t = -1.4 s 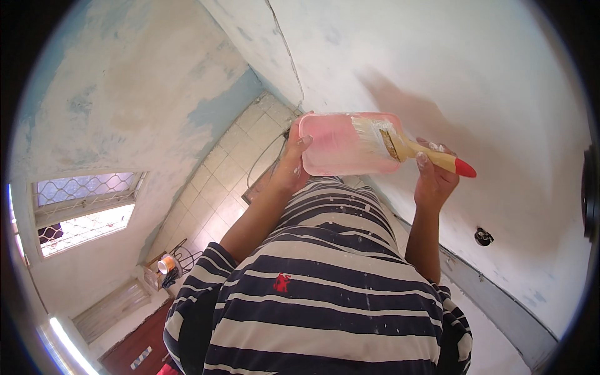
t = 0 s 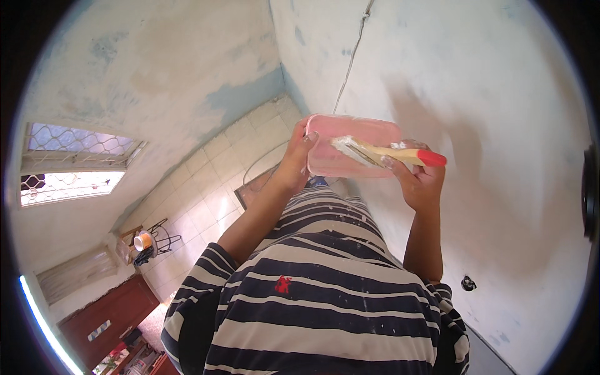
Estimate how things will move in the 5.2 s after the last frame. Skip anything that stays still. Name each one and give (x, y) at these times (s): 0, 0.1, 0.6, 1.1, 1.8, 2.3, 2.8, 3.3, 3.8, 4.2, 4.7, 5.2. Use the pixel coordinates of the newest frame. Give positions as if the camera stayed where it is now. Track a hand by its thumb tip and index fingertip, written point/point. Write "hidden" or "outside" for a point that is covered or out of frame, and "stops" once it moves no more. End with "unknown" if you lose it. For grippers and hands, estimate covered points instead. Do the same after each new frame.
pink plastic paint container: (352, 145) (348, 141) (341, 135) (342, 139) (337, 129) (330, 120) (329, 122) (328, 128) (344, 124) stops
wooden paintbrush with red tip: (382, 155) (386, 152) (368, 166) (361, 174) (396, 141) (390, 140) (384, 142) (404, 119) hidden hidden hidden hidden
left hand: (317, 135)/(320, 117) (310, 129)/(314, 117) (301, 125)/(309, 117) (310, 140)/(303, 117) (307, 124)/(306, 110) (302, 122)/(296, 106) (303, 127)/(290, 106) (302, 129)/(292, 113) (311, 119)/(313, 111) (313, 114)/(319, 110) (310, 114)/(315, 111) (315, 115)/(317, 110)
right hand: (387, 161)/(394, 149) (393, 160)/(400, 149) (379, 186)/(389, 183) (367, 191)/(378, 192) (412, 161)/(421, 154) (405, 157)/(411, 153) (399, 161)/(405, 159) (429, 148)/(436, 141) unknown

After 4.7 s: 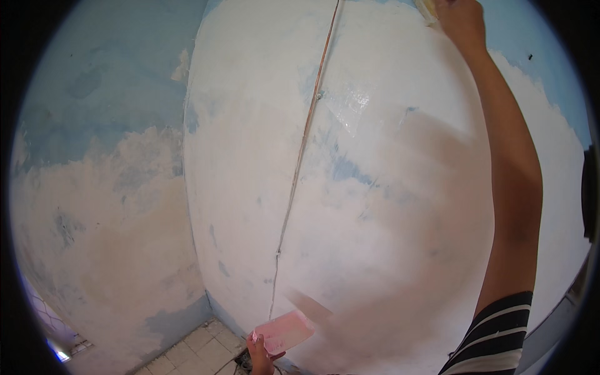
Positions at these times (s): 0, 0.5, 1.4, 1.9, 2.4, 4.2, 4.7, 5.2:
pink plastic paint container: (283, 333) (286, 332) (280, 334) (277, 331) (270, 334) (276, 335) stops
wooden paintbrush with red tip: (430, 7) (317, 129) (403, 28) (300, 103) (336, 39) (301, 197) (342, 121) (407, 32)
left hand: (260, 335)/(260, 331) (264, 335)/(262, 330) (258, 337)/(253, 333) stops
right hand: outside (320, 135)/(323, 134) (397, 17)/(403, 17) (309, 96)/(299, 84) (349, 45)/(336, 37) (310, 190)/(304, 186) (346, 140)/(338, 140) (403, 18)/(405, 15)

